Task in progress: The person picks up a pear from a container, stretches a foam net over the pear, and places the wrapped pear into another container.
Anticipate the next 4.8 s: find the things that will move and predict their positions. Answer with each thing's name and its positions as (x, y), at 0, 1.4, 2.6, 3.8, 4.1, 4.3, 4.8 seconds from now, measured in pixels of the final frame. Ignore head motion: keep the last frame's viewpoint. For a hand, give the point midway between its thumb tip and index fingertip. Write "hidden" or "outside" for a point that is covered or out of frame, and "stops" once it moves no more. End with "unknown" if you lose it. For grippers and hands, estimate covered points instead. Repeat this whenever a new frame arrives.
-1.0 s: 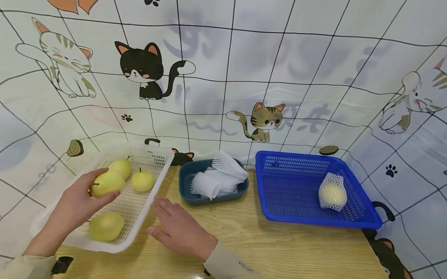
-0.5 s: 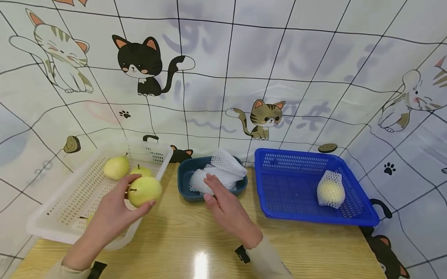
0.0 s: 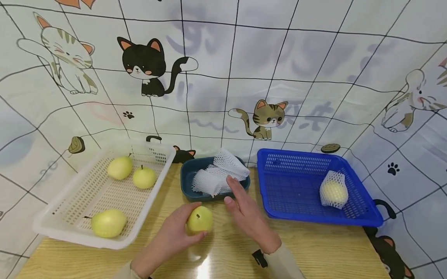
yellow pear: (200, 220) (217, 231) stops
white foam net: (210, 182) (210, 182) (209, 182) (220, 190) (222, 186) (216, 188) (216, 189)
left hand: (206, 219) (213, 224) (192, 201) (202, 190) (198, 189) (214, 196) (221, 199)
right hand: (229, 189) (231, 184) (231, 177) (246, 182) (244, 182) (235, 185) (226, 190)

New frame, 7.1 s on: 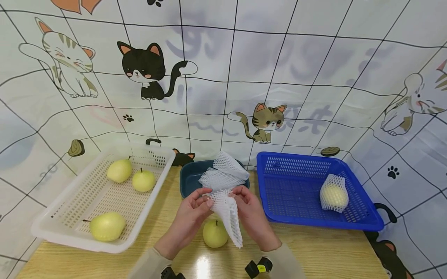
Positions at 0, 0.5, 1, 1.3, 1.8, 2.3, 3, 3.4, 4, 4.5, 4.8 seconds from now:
white foam net: (227, 215) (215, 220) (221, 211) (221, 213) (218, 222) (217, 224) (216, 226) (215, 227) (217, 228) stops
left hand: (216, 197) (220, 206) (214, 202) (213, 203) (209, 209) (208, 212) (207, 218) (205, 219) (207, 222) (210, 230) (211, 232)
right hand: (233, 195) (231, 199) (230, 200) (231, 201) (227, 209) (226, 212) (226, 214) (228, 215) (230, 217) (229, 219) (231, 227)

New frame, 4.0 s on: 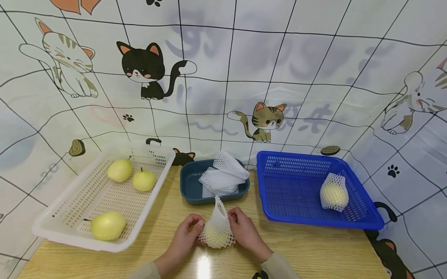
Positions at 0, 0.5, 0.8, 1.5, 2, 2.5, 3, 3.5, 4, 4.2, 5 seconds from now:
yellow pear: (217, 234) (217, 234) (217, 234) (217, 234) (217, 234) (217, 234) (218, 233) (219, 235) (219, 236) (219, 235) (218, 224)
left hand: (207, 222) (210, 230) (211, 231) (210, 229) (207, 231) (215, 229) (219, 234) (217, 238) (222, 236) (223, 239) (218, 217)
right hand: (230, 216) (229, 218) (231, 226) (228, 225) (233, 225) (230, 227) (225, 232) (224, 237) (225, 237) (225, 239) (229, 220)

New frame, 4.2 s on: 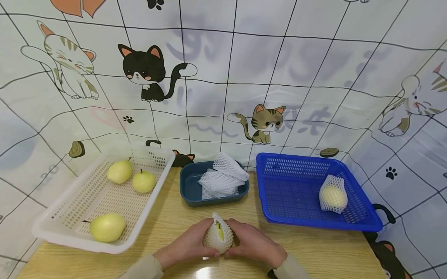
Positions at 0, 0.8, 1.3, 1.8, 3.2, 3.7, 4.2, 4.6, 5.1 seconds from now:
yellow pear: (219, 236) (217, 225) (216, 213) (216, 210) (219, 206) (229, 202) (228, 200) (231, 200) (233, 199)
white foam net: (219, 235) (216, 222) (215, 210) (215, 208) (219, 204) (229, 200) (229, 200) (231, 200) (233, 198)
left hand: (223, 240) (217, 219) (215, 208) (216, 203) (218, 201) (218, 205) (220, 207) (221, 211) (223, 219)
right hand: (224, 241) (228, 221) (231, 218) (231, 214) (234, 197) (238, 195) (238, 194) (234, 196) (238, 193)

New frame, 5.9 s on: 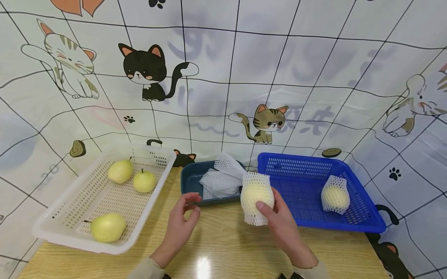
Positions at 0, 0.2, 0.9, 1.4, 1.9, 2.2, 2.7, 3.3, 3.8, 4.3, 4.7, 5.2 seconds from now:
yellow pear: (257, 200) (269, 199) (309, 180) (313, 181) (310, 187) stops
white foam net: (257, 198) (269, 197) (309, 179) (313, 181) (310, 187) stops
left hand: (201, 202) (197, 200) (193, 200) (193, 202) (192, 204) (193, 204) (194, 203) (193, 204) (186, 201) (163, 197) (127, 194) (109, 200)
right hand: (263, 193) (276, 190) (313, 176) (317, 177) (309, 186) (307, 187) (312, 175) (313, 175) (286, 189) (219, 211) (178, 218) (147, 232)

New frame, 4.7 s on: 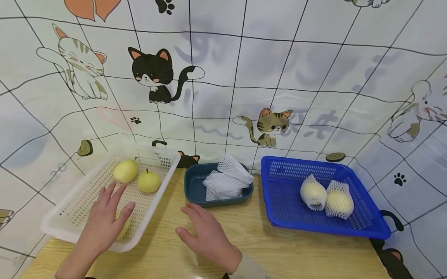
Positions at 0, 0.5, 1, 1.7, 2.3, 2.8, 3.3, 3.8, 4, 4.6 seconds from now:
yellow pear: (122, 229) (122, 229) (122, 229) (117, 225) (115, 213) (126, 199) (167, 207) (207, 233) (213, 238) (220, 245)
left hand: (132, 193) (114, 199) (122, 212) (128, 223) (125, 213) (138, 198) (174, 207) (213, 233) (219, 240) (225, 248)
right hand: (182, 219) (151, 231) (142, 245) (141, 245) (143, 245) (169, 229) (221, 214) (240, 219) (242, 221) (245, 224)

